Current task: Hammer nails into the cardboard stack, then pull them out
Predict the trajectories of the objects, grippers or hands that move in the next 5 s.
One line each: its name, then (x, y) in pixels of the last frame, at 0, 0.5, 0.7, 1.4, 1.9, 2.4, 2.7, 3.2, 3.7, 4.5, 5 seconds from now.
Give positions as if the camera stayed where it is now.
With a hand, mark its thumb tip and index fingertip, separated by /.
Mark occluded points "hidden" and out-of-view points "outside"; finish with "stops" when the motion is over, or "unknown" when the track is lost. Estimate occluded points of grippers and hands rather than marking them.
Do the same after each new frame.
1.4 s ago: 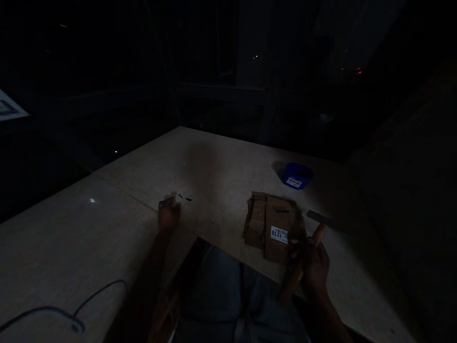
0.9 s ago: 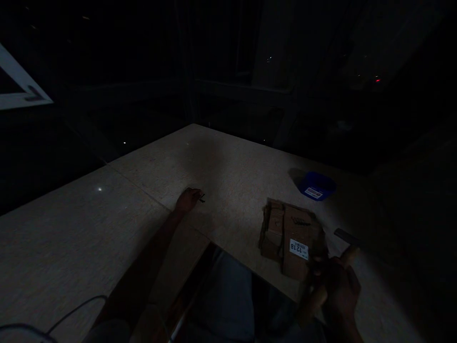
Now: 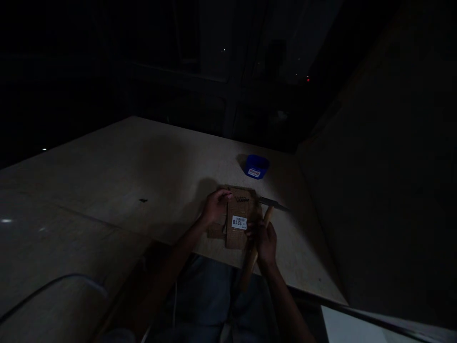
wooden-handled hammer: (261, 232) (260, 232) (261, 231) (260, 230) (261, 231) (268, 226) (258, 218) (252, 220) (258, 222) (258, 233) (257, 234)
left hand: (231, 195)/(232, 195) (233, 198)/(236, 198) (234, 200)/(237, 199) (234, 201)/(238, 199) (234, 201)/(237, 199) (234, 202)/(235, 197) (232, 203)/(235, 197) (232, 204)/(233, 195) (234, 203)/(235, 196) (244, 202)/(242, 197) (243, 201)/(244, 199)
right hand: (261, 220)/(256, 224) (261, 219)/(255, 223) (261, 219)/(256, 222) (259, 219)/(255, 223) (260, 219)/(256, 222) (261, 218)/(259, 225) (251, 215)/(247, 217) (246, 215)/(242, 216) (251, 218)/(248, 222) (256, 223)/(251, 224) (255, 223)/(251, 225)

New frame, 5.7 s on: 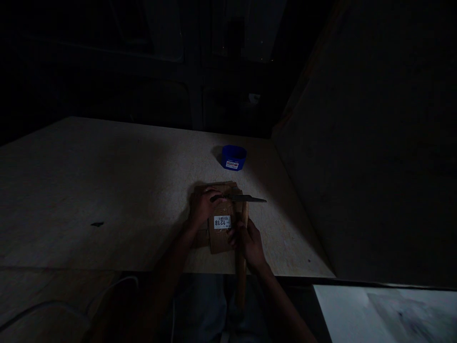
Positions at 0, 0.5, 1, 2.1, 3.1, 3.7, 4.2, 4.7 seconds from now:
small dark nail: (99, 224) (99, 224) (99, 224) (91, 228) (210, 196) (210, 198) stops
left hand: (224, 198)/(223, 196) (202, 203)/(197, 195) (95, 231)/(95, 219) (84, 238)/(94, 228) (211, 197)/(210, 197) (211, 199)/(211, 199) (212, 198)/(214, 199) (212, 199)/(215, 200)
right hand: (240, 221)/(235, 222) (243, 221)/(239, 226) (246, 224)/(242, 231) (244, 226)/(241, 232) (244, 222)/(239, 229) stops

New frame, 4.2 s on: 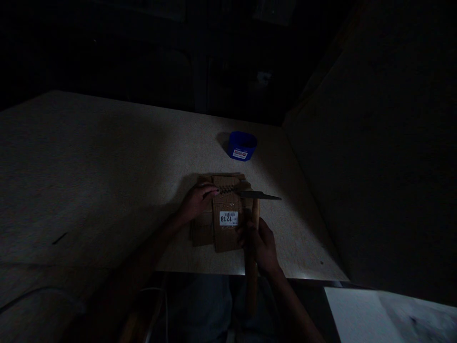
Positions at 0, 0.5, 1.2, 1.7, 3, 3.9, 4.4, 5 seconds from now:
wooden-handled hammer: (254, 233) (253, 234) (255, 234) (249, 217) (247, 217) (250, 219) (253, 218) (255, 216)
right hand: (249, 222)/(245, 226) (250, 222)/(245, 226) (250, 221)/(246, 226) (239, 213)/(236, 216) (237, 213)/(230, 209) (242, 213)/(237, 215) unknown

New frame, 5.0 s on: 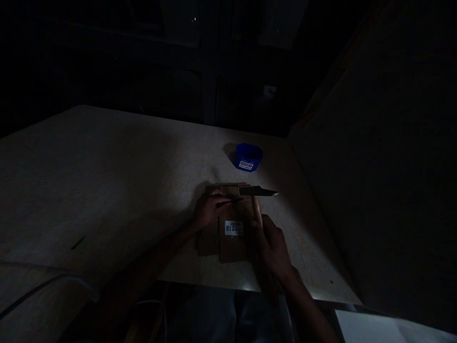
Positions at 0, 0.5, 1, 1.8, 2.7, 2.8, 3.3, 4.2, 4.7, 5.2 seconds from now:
wooden-handled hammer: (261, 229) (258, 228) (269, 235) (271, 238) (275, 238) (274, 237) (269, 240) (264, 237) stops
small dark nail: (78, 243) (78, 243) (78, 243) hidden (100, 229) (123, 223) (216, 199) (224, 202) stops
left hand: (229, 204)/(230, 202) (227, 204)/(229, 203) (227, 206)/(227, 197) (86, 247)/(87, 239) (93, 235)/(101, 229) (119, 224)/(122, 219) (215, 199)/(214, 194) (222, 202)/(223, 200) stops
right hand: (252, 223)/(248, 227) (248, 224)/(246, 228) (265, 222)/(263, 234) (266, 227)/(263, 231) (268, 228)/(269, 230) (267, 227)/(267, 229) (264, 226)/(261, 228) (257, 227)/(256, 229) stops

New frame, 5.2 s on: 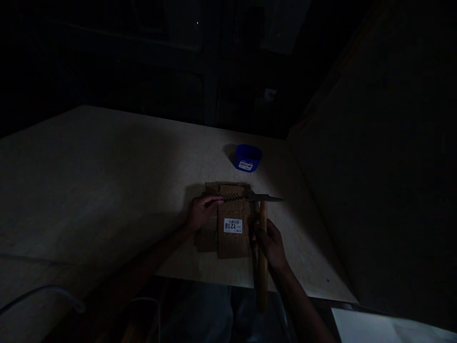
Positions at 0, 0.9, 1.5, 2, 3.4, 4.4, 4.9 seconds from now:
wooden-handled hammer: (263, 235) (261, 234) (258, 229) (247, 229) (257, 235) (301, 254) (316, 273)
cardboard stack with white label: (228, 219) (228, 219) (228, 219) (228, 219) (228, 219) (264, 215) (280, 214)
small dark nail: (223, 200) (222, 199) (223, 199) (222, 201) hidden (233, 197) hidden
right hand: (256, 223)/(255, 227) (251, 228)/(250, 233) (248, 225)/(245, 226) (239, 226)/(234, 225) (250, 224)/(249, 227) (296, 246)/(289, 244) (311, 270)/(298, 264)

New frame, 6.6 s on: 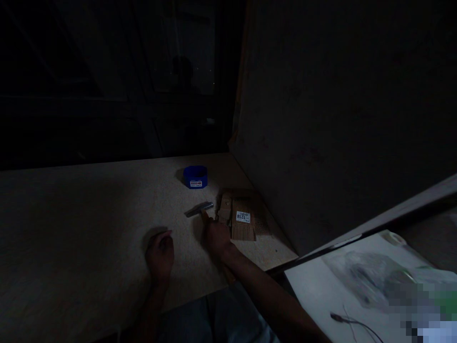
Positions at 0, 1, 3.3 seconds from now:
wooden-handled hammer: (212, 235) (211, 237) (212, 245)
left hand: (168, 237)/(170, 234) (169, 238)/(172, 234) (219, 210)/(216, 205)
right hand: (210, 231)/(209, 226) (207, 234)/(207, 228) (263, 211)/(262, 205)

